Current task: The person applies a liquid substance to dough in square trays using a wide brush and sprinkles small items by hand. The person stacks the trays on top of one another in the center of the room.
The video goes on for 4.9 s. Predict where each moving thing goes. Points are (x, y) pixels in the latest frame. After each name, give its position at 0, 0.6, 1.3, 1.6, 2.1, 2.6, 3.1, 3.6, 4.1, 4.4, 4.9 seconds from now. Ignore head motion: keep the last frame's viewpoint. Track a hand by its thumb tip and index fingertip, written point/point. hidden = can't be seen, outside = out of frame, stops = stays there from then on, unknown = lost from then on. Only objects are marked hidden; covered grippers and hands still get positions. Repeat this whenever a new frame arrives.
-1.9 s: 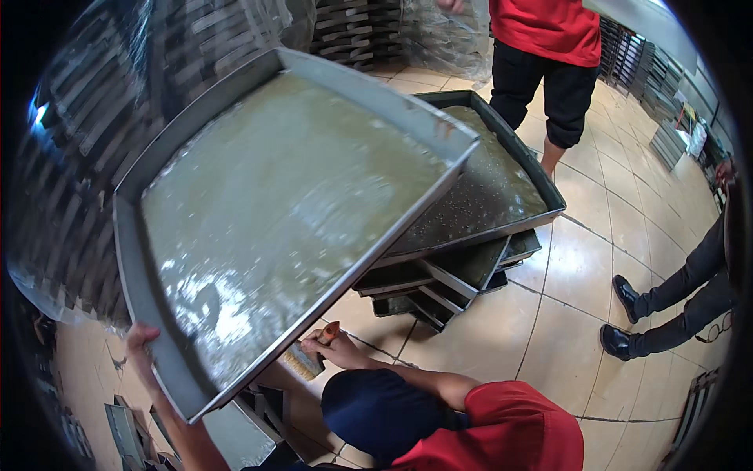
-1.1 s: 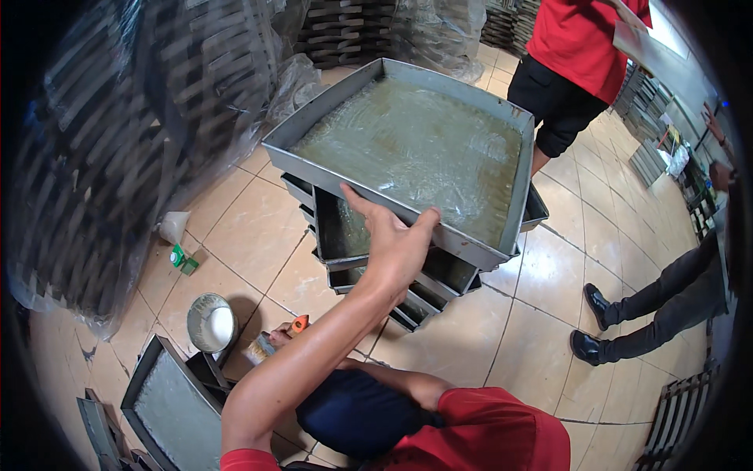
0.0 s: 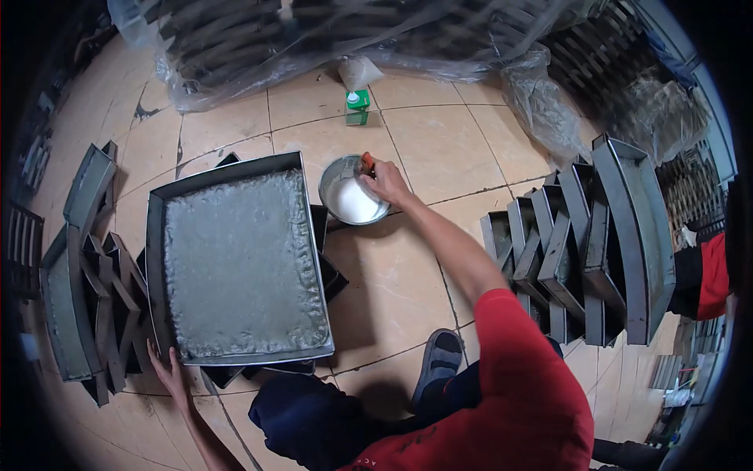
wide brush with orange-tipped handle: (366, 172) (367, 196) (203, 306) (239, 255) (176, 310) (268, 332) (167, 271) (193, 363) (267, 375) (440, 238) (478, 248)
square metal tray of dough: (239, 261) (239, 261) (224, 295) (211, 299) (210, 303) (219, 293) (220, 294) (227, 292) (224, 296) (225, 311) (404, 22)
left hand: (169, 348)/(150, 336) (166, 346)/(159, 331) (165, 342)/(161, 328) (154, 342)/(154, 330) (153, 347)/(155, 337) (154, 339)/(155, 328) (155, 341)/(157, 330) (158, 339)/(158, 328) (167, 366)/(150, 326) (141, 390)/(119, 334) (38, 306)/(50, 228)
right hand: (362, 176)/(365, 165) (362, 191)/(372, 196) (198, 301)/(204, 291) (233, 259)/(227, 250) (176, 322)/(177, 312) (278, 335)/(262, 331) (159, 281)/(163, 268) (192, 372)/(190, 362) (284, 371)/(267, 374) (439, 238)/(441, 225) (483, 241)/(477, 233)

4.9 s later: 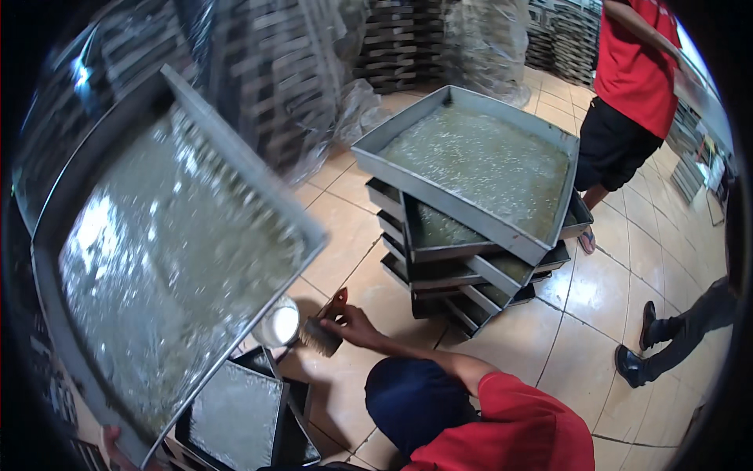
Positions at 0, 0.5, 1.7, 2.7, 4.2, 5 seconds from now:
wide brush with orange-tipped handle: (326, 325) (332, 314) (243, 332) (244, 351) (230, 424) (254, 428)
square metal tray of dough: (165, 265) (473, 143) (489, 150) stops
dark square metal tray of dough: (233, 414) (233, 414) (233, 414) (231, 434) (230, 438) (231, 432)
left hand: (111, 427)/(108, 407) (370, 169)/(357, 123) outside outside stops
right hand: (322, 320)/(322, 315) (329, 308)/(329, 302) (237, 333)/(238, 326) (238, 342)/(240, 338) (233, 422)/(226, 424) (258, 421)/(252, 428)

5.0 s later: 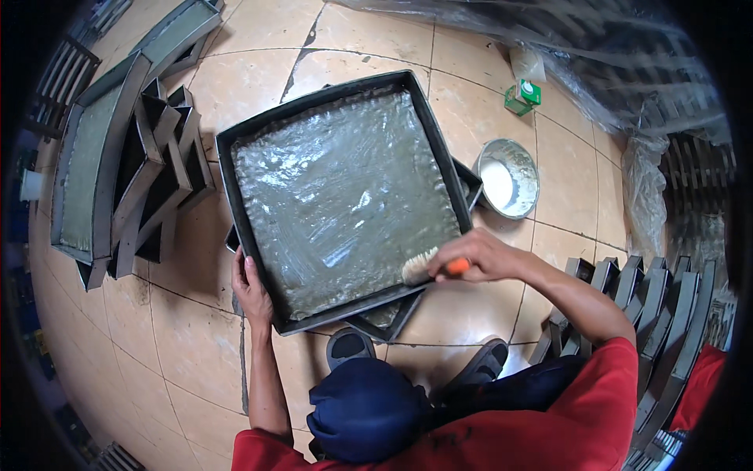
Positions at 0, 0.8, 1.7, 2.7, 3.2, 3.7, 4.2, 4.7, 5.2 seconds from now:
wide brush with orange-tipped handle: (435, 266) (287, 246) (599, 282) (610, 267) (609, 222) (528, 179) (534, 191) (454, 197) (352, 127)
dark square metal tray of dough: (344, 200) (352, 205) (649, 123) (695, 375) (693, 362) stops
left hand: (249, 253)/(245, 241) (250, 262)/(242, 247) (584, 457)/(547, 189) unknown
right hand: (455, 269)/(437, 266) (296, 242)/(278, 248) (610, 279)/(605, 270) (602, 277)/(592, 265) (616, 218)/(614, 212) (526, 174)/(528, 171) (548, 186)/(548, 184) (456, 191)/(460, 189) (353, 132)/(345, 118)

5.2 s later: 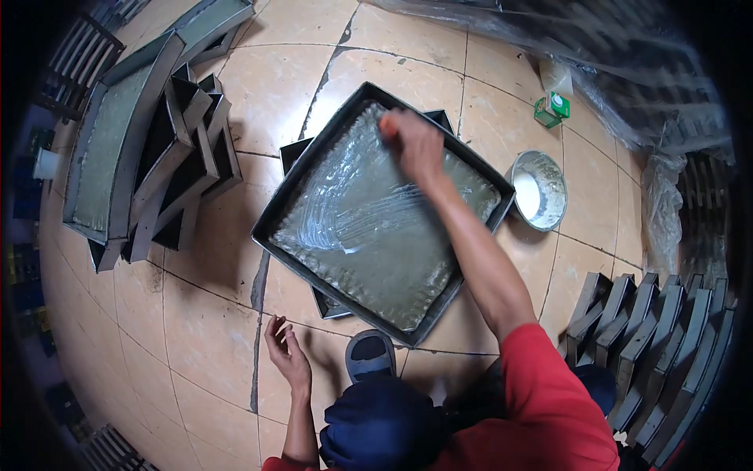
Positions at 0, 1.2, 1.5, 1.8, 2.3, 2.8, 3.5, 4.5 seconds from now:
wide brush with orange-tipped handle: (391, 130) (289, 223) (401, 191) (383, 257) (423, 185) (444, 163) (432, 160) (420, 184)
left hand: (289, 329)/(275, 313) (332, 313)/(317, 296) (332, 297)/(312, 282) (341, 302)/(316, 288) (342, 303)/(304, 284) (406, 210)/(402, 181) (407, 207)/(404, 177) (340, 308)/(317, 292)
right hand: (392, 135)/(385, 120) (298, 221)/(283, 212) (401, 185)/(405, 195) (383, 258)/(382, 249) (422, 181)/(427, 171) (424, 144)/(425, 143) (410, 141)/(411, 137) (431, 191)/(412, 184)

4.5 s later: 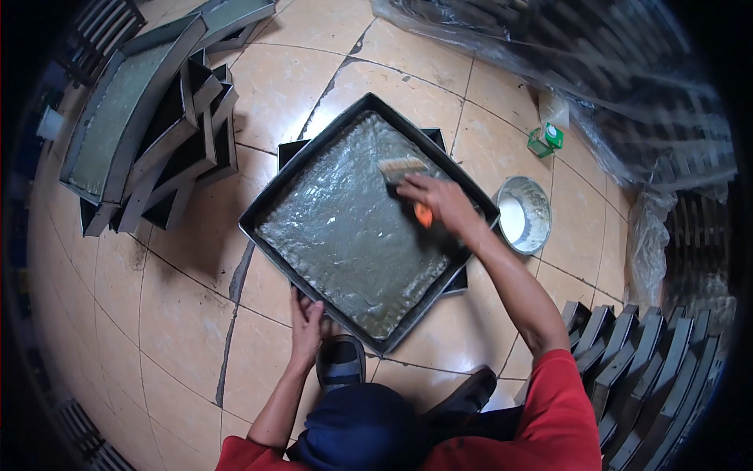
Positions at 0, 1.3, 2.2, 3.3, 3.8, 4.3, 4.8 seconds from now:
wide brush with orange-tipped handle: (411, 186) (594, 345) (597, 327) (545, 221) (429, 219) (347, 161) (327, 253)
square metal tray of dough: (454, 280) (454, 280) (454, 280) (377, 217) (370, 218) (376, 216) (376, 218)
right hand: (420, 195)/(403, 185) (597, 345)/(595, 335) (602, 325)/(600, 317) (549, 215)/(551, 217) (431, 216)/(438, 209) (341, 158)/(344, 153) (324, 257)/(327, 251)

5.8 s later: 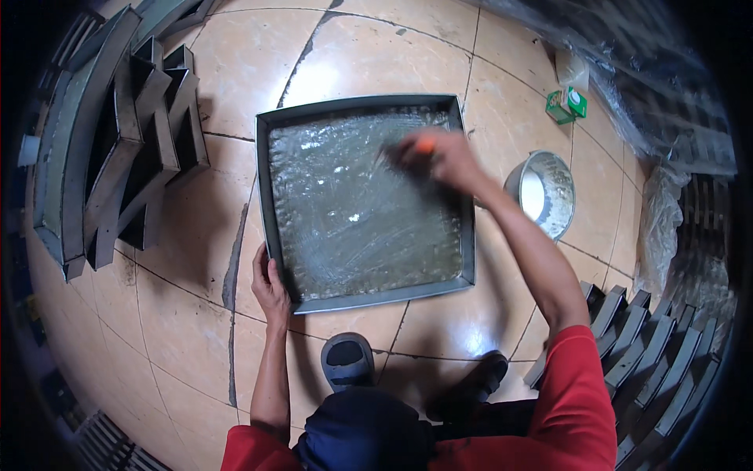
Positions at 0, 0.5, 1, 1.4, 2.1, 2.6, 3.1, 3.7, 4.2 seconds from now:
wide brush with orange-tipped handle: (411, 153) (448, 215) (455, 209) (631, 215) (641, 222) (648, 235) (627, 223) (671, 175) (591, 264)
square metal tray of dough: (366, 203) (363, 202) (359, 218) (381, 304) hidden hidden hidden hidden hidden
left hand: (271, 257)/(264, 241) (272, 261)/(266, 245) (267, 293)/(249, 260) (249, 421)/(185, 361) unknown
right hand: (424, 161)/(406, 146) (448, 215)/(442, 202) (452, 206)/(455, 192) (637, 213)/(634, 194) (653, 222)/(648, 204) (658, 231)/(654, 218) (645, 209)/(640, 197) (699, 186)/(686, 165) (633, 254)/(619, 232)

